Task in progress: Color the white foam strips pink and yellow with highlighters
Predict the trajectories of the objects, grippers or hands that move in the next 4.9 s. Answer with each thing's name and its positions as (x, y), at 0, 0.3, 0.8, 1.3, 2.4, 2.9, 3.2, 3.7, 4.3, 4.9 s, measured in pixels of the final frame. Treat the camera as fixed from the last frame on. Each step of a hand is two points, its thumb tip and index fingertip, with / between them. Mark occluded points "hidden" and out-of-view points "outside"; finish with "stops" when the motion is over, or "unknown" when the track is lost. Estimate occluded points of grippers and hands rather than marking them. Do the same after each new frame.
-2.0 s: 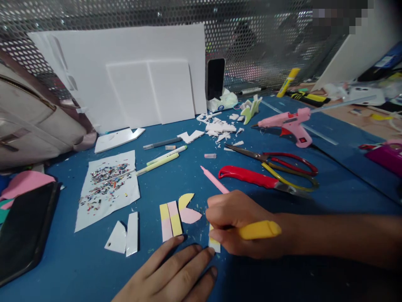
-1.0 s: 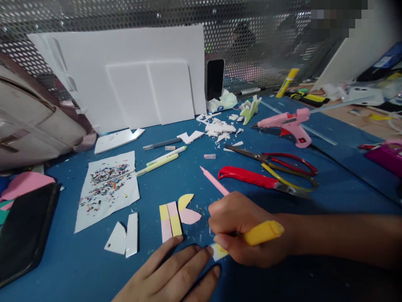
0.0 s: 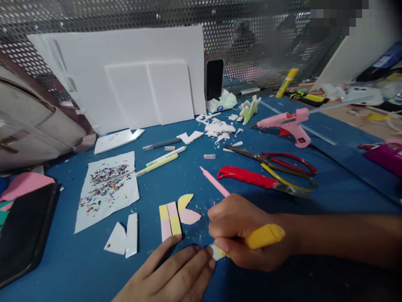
yellow highlighter: (256, 239) (258, 239) (257, 237) (250, 225) (254, 225) (256, 229) (254, 230) (254, 225) (254, 236) (254, 243)
pink and yellow foam strip: (220, 251) (220, 250) (220, 250) (224, 247) (227, 248) (226, 250) (226, 249) (226, 250) (214, 262) (210, 264)
left hand: (196, 293)/(215, 268) (196, 292)/(215, 268) (194, 297)/(215, 269) (193, 294)/(216, 268) (194, 291)/(218, 271) (192, 291)/(216, 267) (191, 283)/(210, 256) (190, 280)/(212, 258) (190, 285)/(206, 249) (189, 285)/(206, 254)
right hand: (216, 244)/(240, 242) (217, 245)/(240, 243) (216, 241)/(240, 242) (213, 223)/(240, 230) (214, 226)/(240, 233) (216, 234)/(239, 238) (216, 239)/(241, 239) (214, 231)/(239, 234) (216, 245)/(242, 240) (217, 265)/(237, 256)

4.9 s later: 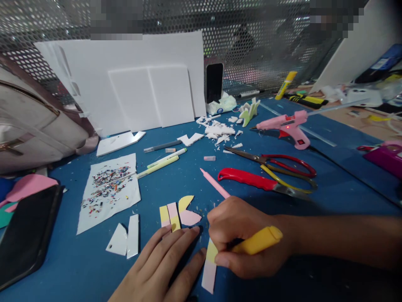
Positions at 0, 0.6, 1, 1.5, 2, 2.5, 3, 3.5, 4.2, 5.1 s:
yellow highlighter: (252, 244) (250, 238) (252, 239) (257, 242) (254, 243) (253, 246) (252, 249) (251, 242) (248, 237) (250, 236)
left hand: (189, 286)/(206, 255) (208, 285)/(192, 251) (190, 264)/(190, 255) (189, 267)/(189, 258) (188, 265)/(188, 255) stops
right hand: (216, 266)/(236, 257) (213, 249)/(233, 247) (214, 247)/(238, 242) (218, 242)/(240, 243) (217, 247)/(242, 244) (215, 251)/(242, 245) (215, 264)/(241, 249) (214, 256)/(241, 244) (210, 249)/(236, 240) (211, 251)/(238, 241)

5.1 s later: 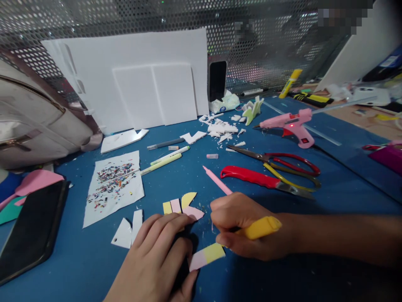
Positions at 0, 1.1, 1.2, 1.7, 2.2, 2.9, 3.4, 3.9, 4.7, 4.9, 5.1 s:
yellow highlighter: (252, 231) (255, 241) (253, 235) (251, 232) (251, 231) (263, 223) (260, 222) (258, 223) stops
pink and yellow foam strip: (207, 257) (207, 256) (208, 256) (208, 256) (208, 257) (202, 256) (156, 219) (157, 230) (152, 223) (153, 223) (158, 223)
left hand: (191, 259)/(192, 249) (192, 258)/(193, 249) (192, 257)/(193, 249) (191, 260)/(193, 250) (192, 258)/(194, 250) (179, 247)/(185, 240) (143, 204)/(150, 203) (150, 212)/(160, 199) (163, 242)/(147, 202) (160, 236)/(150, 205) (160, 235)/(156, 205)
right hand: (214, 245)/(240, 236) (215, 258)/(237, 245) (215, 256)/(237, 243) (214, 244)/(239, 236) (213, 238)/(238, 233) (230, 225)/(251, 229) (228, 230)/(248, 229) (227, 225)/(244, 231) (223, 224)/(244, 230) stops

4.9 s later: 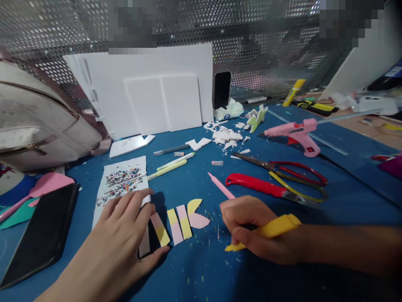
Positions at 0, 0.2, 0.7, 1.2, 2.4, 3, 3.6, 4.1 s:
yellow highlighter: (264, 232) (264, 231) (264, 232) (264, 231) (264, 231) (265, 232) (272, 231) (267, 218)
pink and yellow foam strip: (160, 229) (165, 229) (168, 230) stops
white foam strip: (144, 242) (144, 242) (144, 242) (144, 242) (144, 242) (144, 235) (159, 239) outside
left hand: (166, 242)/(157, 210) (166, 241)/(163, 211) (173, 247)/(169, 212) (176, 244)/(171, 208) (178, 251)/(171, 206) (134, 248)/(145, 212) (150, 248)/(161, 210) outside/(235, 274)
right hand: (233, 232)/(252, 239) (231, 233)/(251, 239) (231, 233)/(252, 238) (231, 233)/(252, 238) (233, 232)/(252, 239) (232, 235)/(251, 239) (245, 229)/(249, 243) (234, 204)/(232, 213)

